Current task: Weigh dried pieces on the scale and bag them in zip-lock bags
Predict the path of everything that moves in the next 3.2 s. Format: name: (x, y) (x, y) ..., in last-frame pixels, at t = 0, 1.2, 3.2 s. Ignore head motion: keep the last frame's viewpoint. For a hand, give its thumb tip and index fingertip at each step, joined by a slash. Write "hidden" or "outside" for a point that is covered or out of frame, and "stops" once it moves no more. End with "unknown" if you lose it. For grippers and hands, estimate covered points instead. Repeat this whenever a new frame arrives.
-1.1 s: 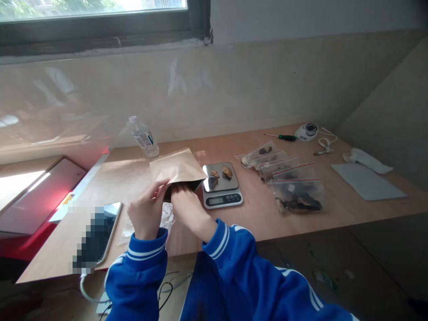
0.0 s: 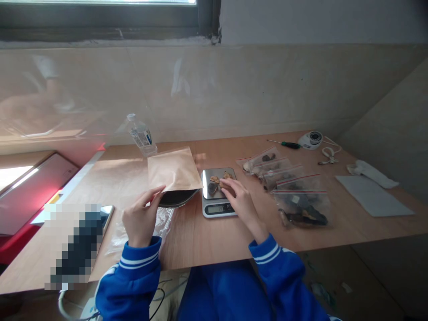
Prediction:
left hand: (161, 193)/(161, 188) (165, 200)/(166, 193) (159, 204)/(161, 196)
right hand: (226, 190)/(222, 182) (172, 197)/(168, 191) (169, 194)/(159, 192)

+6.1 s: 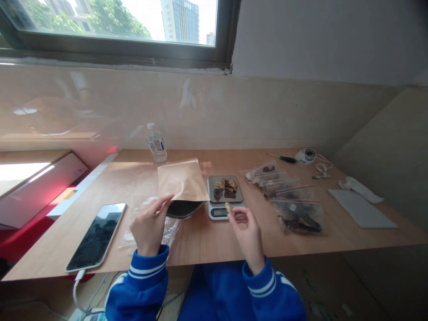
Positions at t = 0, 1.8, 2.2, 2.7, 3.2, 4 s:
brown kraft paper pouch: (182, 184) (182, 187) (182, 188) (181, 188) (183, 184) (180, 175)
left hand: (169, 202)/(171, 196) (172, 209)/(174, 201) (172, 211)/(174, 203) (171, 209)/(173, 202) (174, 206)/(175, 200) (175, 232)/(175, 231)
right hand: (231, 215)/(234, 213) (170, 205)/(169, 198) (182, 213)/(177, 210) (217, 221)/(211, 212) (239, 206)/(233, 199) (273, 268)/(247, 271)

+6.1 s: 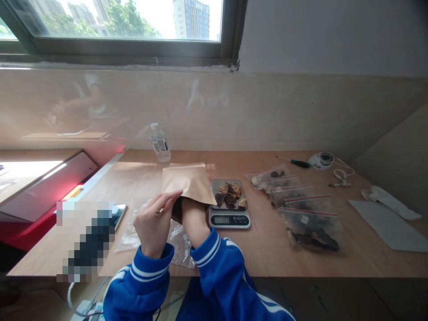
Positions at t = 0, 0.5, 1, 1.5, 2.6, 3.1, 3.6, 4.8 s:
brown kraft paper pouch: (187, 185) (185, 183) (180, 181) (180, 184) (179, 185) (176, 179) (176, 182) (176, 182)
clear zip-lock bag with red seal: (179, 244) (179, 244) (179, 244) (179, 244) (179, 244) (179, 244) (187, 241) (197, 251)
left hand: (175, 196)/(179, 191) (168, 192)/(172, 187) (160, 189)/(164, 184) (160, 196)/(163, 190) (165, 205)/(168, 197) (170, 208)/(171, 198) (195, 237)/(195, 235) (203, 247)/(202, 231)
right hand: (185, 196)/(175, 184) (204, 219)/(199, 217) (223, 183)/(219, 177) (172, 218)/(158, 219) (166, 202)/(162, 199) (213, 264)/(202, 246) (223, 283)/(215, 260) (205, 238)/(202, 240)

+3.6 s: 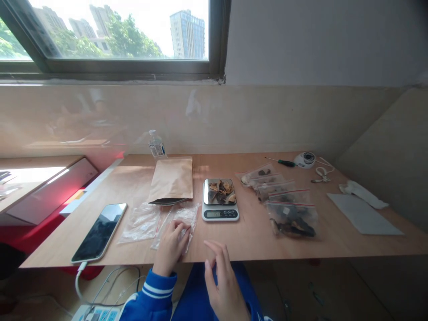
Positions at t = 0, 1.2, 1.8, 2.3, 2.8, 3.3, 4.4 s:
clear zip-lock bag with red seal: (179, 225) (182, 217) (194, 220) (194, 221) (195, 218) (199, 221) (191, 223)
left hand: (189, 229)/(189, 229) (194, 234)/(193, 221) (197, 238)/(199, 234) (175, 217)/(176, 220) (182, 216)/(183, 217) (187, 217)/(189, 218) (179, 221)/(182, 222)
right hand: (211, 262)/(203, 243) (195, 224)/(194, 228) (198, 230)/(200, 237) (227, 208)/(224, 215) (232, 201)/(228, 197) (217, 195)/(212, 188) (222, 199)/(217, 196)

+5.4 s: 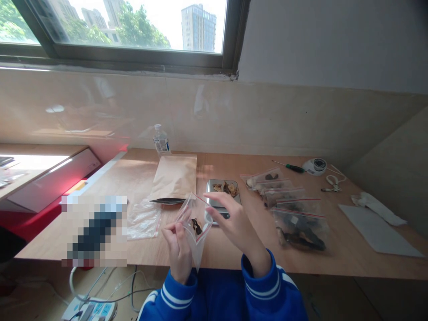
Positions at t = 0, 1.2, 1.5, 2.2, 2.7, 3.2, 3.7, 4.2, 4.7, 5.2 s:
bunch of dried brown pieces: (225, 189) (225, 189) (225, 189) (225, 189) (225, 189) (225, 189) (222, 188) (218, 189) (199, 221) (197, 219)
right hand: (211, 205)/(205, 194) (225, 200)/(226, 193) (227, 200)/(224, 197) (211, 201)/(209, 191) (228, 202)/(225, 199) (205, 203)/(199, 200) (218, 188)/(212, 185) (219, 183)/(213, 185) (205, 192)/(195, 182) (214, 185)/(205, 182)

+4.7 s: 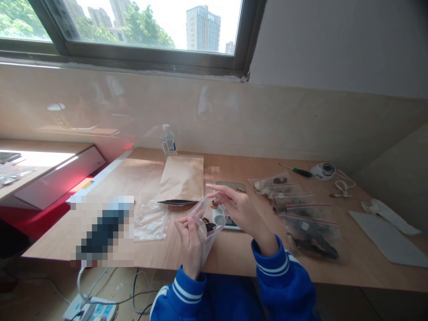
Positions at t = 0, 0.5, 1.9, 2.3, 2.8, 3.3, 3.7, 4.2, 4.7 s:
clear zip-lock bag with red seal: (208, 226) (208, 225) (210, 227) (213, 227) (211, 227) (205, 225) (220, 231) (228, 235) (232, 242)
bunch of dried brown pieces: (210, 225) (207, 223) (207, 226) (211, 226) (212, 221) (203, 223) (219, 238) (227, 239) (232, 248)
left hand: (191, 218)/(193, 219) (190, 218)/(192, 220) (192, 218)/(194, 220) (193, 219)/(195, 222) (190, 222)/(192, 221) (188, 236)/(198, 224) (193, 223)/(190, 212) (212, 226)/(214, 225) (203, 223)/(209, 226)
right hand: (219, 195)/(208, 185) (225, 188)/(216, 184) (242, 192)/(238, 188) (227, 194)/(222, 190) (221, 207)/(213, 198) (208, 247)/(211, 219) (243, 224)/(233, 224) (253, 225)/(243, 214) (260, 227)/(249, 227)

